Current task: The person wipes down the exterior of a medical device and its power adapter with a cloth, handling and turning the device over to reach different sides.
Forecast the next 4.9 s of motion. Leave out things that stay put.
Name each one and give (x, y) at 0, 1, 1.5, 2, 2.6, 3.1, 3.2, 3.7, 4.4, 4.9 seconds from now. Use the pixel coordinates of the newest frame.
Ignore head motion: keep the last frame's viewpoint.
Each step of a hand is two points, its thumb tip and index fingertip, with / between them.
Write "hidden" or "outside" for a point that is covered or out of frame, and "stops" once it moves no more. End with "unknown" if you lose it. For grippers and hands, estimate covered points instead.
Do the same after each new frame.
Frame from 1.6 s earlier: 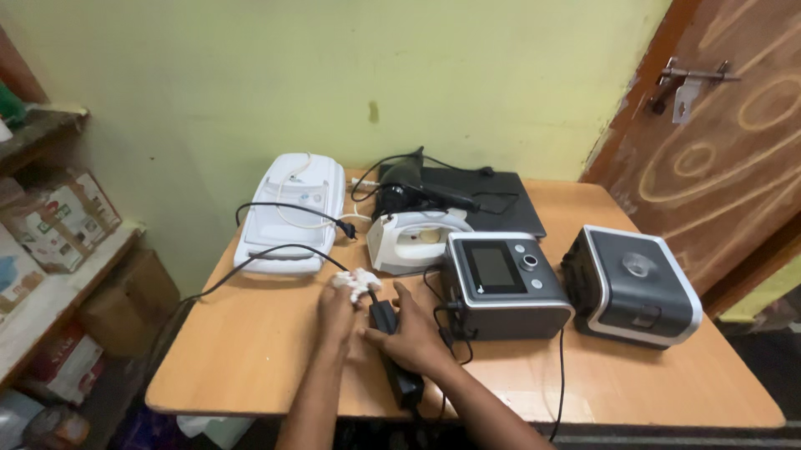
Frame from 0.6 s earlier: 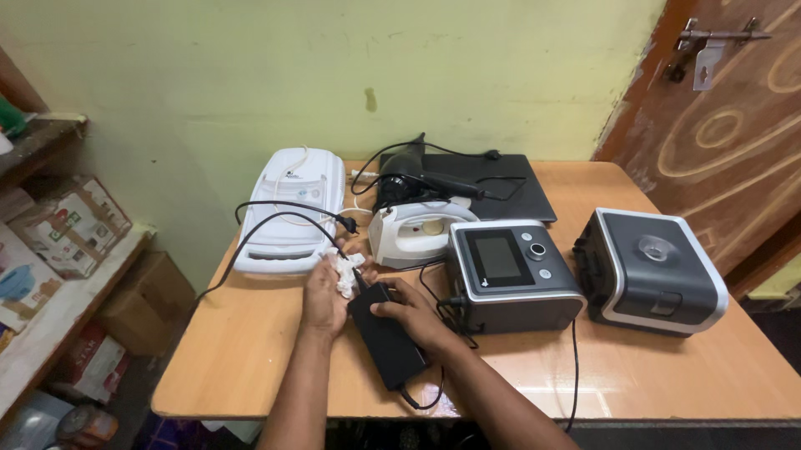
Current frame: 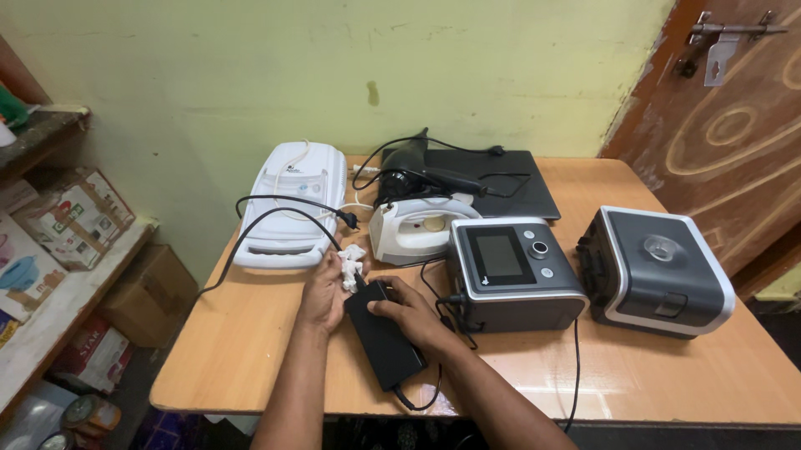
crumpled white cloth: (350, 266) (220, 237) (232, 248) (243, 257) (210, 272) hidden hidden hidden hidden (275, 277)
black power adapter brick: (384, 335) (395, 353) (403, 412) stops
black power cord with plug: (254, 225) (282, 266) (271, 270) (317, 263) (284, 269) (291, 225) (282, 233) (376, 234) (288, 276) (341, 253)
left hand: (333, 251)/(342, 235) (171, 224)/(224, 198) (282, 233)/(324, 217) (207, 250)/(238, 231) (166, 269)/(201, 245) (310, 205)/(347, 200) (306, 200)/(345, 195) (241, 206)/(277, 196) (303, 237)/(333, 231) (226, 258)/(251, 245)
right hand: (372, 306)/(371, 284) (377, 339)/(392, 309) (364, 302)/(366, 274) (402, 264)/(395, 261) (368, 266)/(370, 243) (400, 238)/(395, 253) (409, 237)/(408, 255) (487, 223)/(484, 229) (376, 275)/(378, 264) (452, 238)/(445, 235)

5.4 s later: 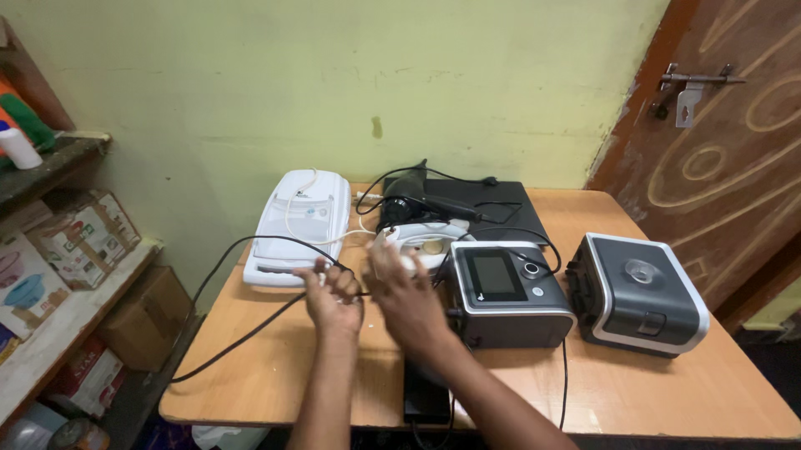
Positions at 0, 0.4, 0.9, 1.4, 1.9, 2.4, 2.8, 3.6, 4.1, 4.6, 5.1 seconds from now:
crumpled white cloth: (323, 279) (334, 292) (315, 297) (327, 286) (301, 302) (350, 302) (325, 317) (343, 313) (350, 316) (367, 286) (362, 267)
black power cord with plug: (294, 301) (370, 286) (377, 272) (294, 300) (375, 279) (385, 304) (406, 300) (409, 293) (499, 294) (501, 279) (342, 247)
left hand: (291, 270)/(320, 263) (285, 268)/(314, 262) (269, 278)/(296, 268) (298, 270)/(327, 278) (264, 284)/(284, 286) (319, 277)/(339, 282) (293, 290)/(314, 295) (310, 293)/(335, 292) (311, 299)/(340, 295) (336, 271)/(359, 267) (332, 249)/(354, 238)
right hand: (385, 296)/(365, 262) (404, 290)/(399, 279) (455, 251)/(461, 244) (382, 314)/(378, 305) (468, 261)/(459, 260) (416, 300)/(403, 300) (465, 258)/(460, 256) (480, 255)/(476, 252) (408, 326)/(400, 322) (421, 293)/(420, 290) (355, 281)/(350, 259)

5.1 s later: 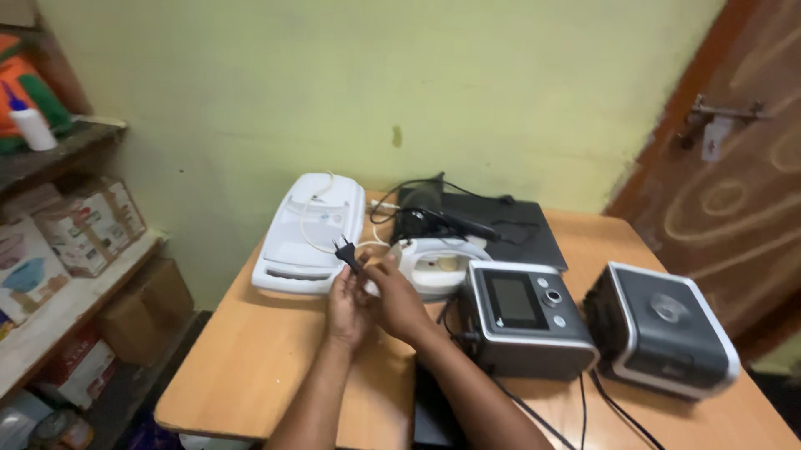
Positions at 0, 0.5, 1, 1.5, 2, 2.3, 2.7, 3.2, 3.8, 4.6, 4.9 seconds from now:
crumpled white cloth: (373, 286) (371, 293) (379, 268) (369, 241) (378, 249) (380, 258) (376, 273) (365, 271) (390, 358) (529, 375) (740, 397)
black power cord with plug: (354, 264) (352, 267) (385, 309) (391, 327) (390, 324) (395, 323) (388, 331) (392, 333) (408, 361) stops
left hand: (344, 264)/(368, 255) (345, 266)/(370, 264) (353, 269)/(364, 272) (363, 270)/(377, 274) (366, 270)/(376, 261) (375, 273)/(371, 259) (380, 277)/(361, 263) (379, 280)/(356, 263) (453, 302)/(431, 272) (560, 338)/(537, 287) (654, 393)/(643, 309)
right hand: (366, 300)/(362, 277) (378, 309)/(361, 271) (377, 283)/(376, 269) (378, 251)/(375, 239) (383, 259)/(384, 248) (389, 255)/(378, 242) (380, 276)/(369, 264) (379, 277)/(369, 264) (393, 361)/(392, 346) (535, 396)/(523, 376) (679, 388)/(756, 372)

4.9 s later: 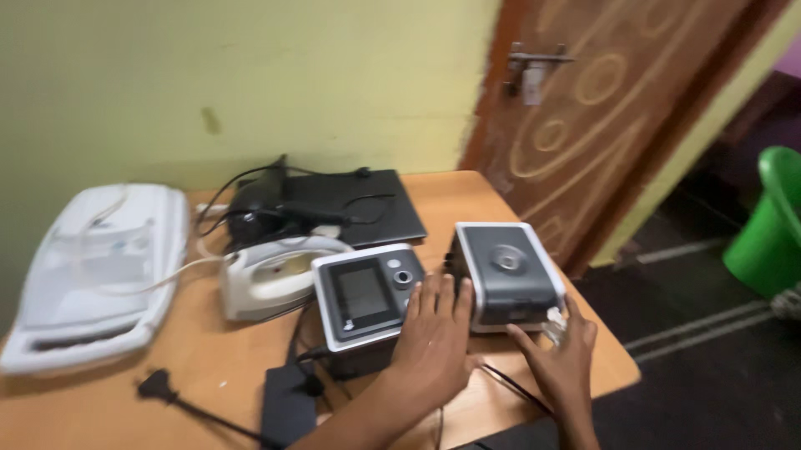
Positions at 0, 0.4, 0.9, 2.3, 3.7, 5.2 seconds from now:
crumpled white cloth: (554, 325) (526, 288) (500, 244) (450, 312) hidden (539, 246)
gray medical device with screen and dial: (370, 306) (370, 306) (370, 306) (380, 312) (496, 258) (481, 238)
gray humidifier unit with silver trim: (504, 275) (486, 240) (466, 213) (443, 179) stops
left hand: (483, 357)/(462, 278) (464, 282)/(452, 220) (438, 227)/(437, 197) (357, 299)/(328, 256) (496, 271)/(459, 259) (466, 249)/(440, 255)
right hand: (512, 332)/(562, 299) (497, 293)/(512, 263) (482, 250)/(497, 223) (432, 286)/(416, 287) (530, 217)/(514, 237) (517, 243)/(510, 225)

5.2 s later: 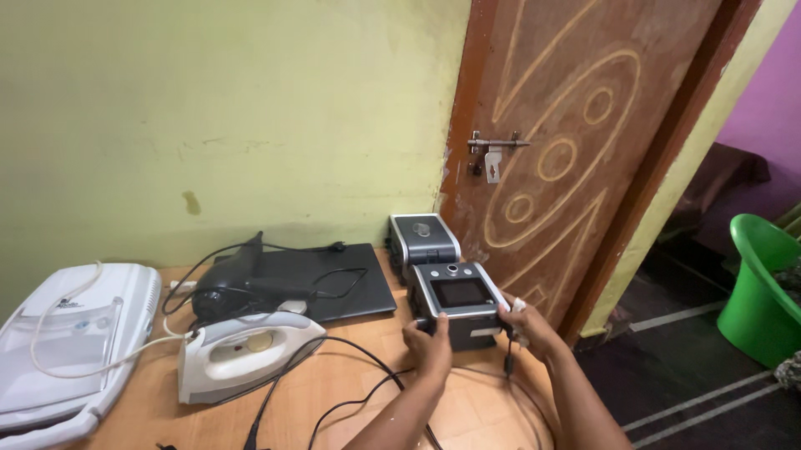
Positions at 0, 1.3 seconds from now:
gray medical device with screen and dial: (457, 304) (438, 307)
left hand: (444, 315)/(420, 320) outside
right hand: (494, 310)/(488, 290) outside

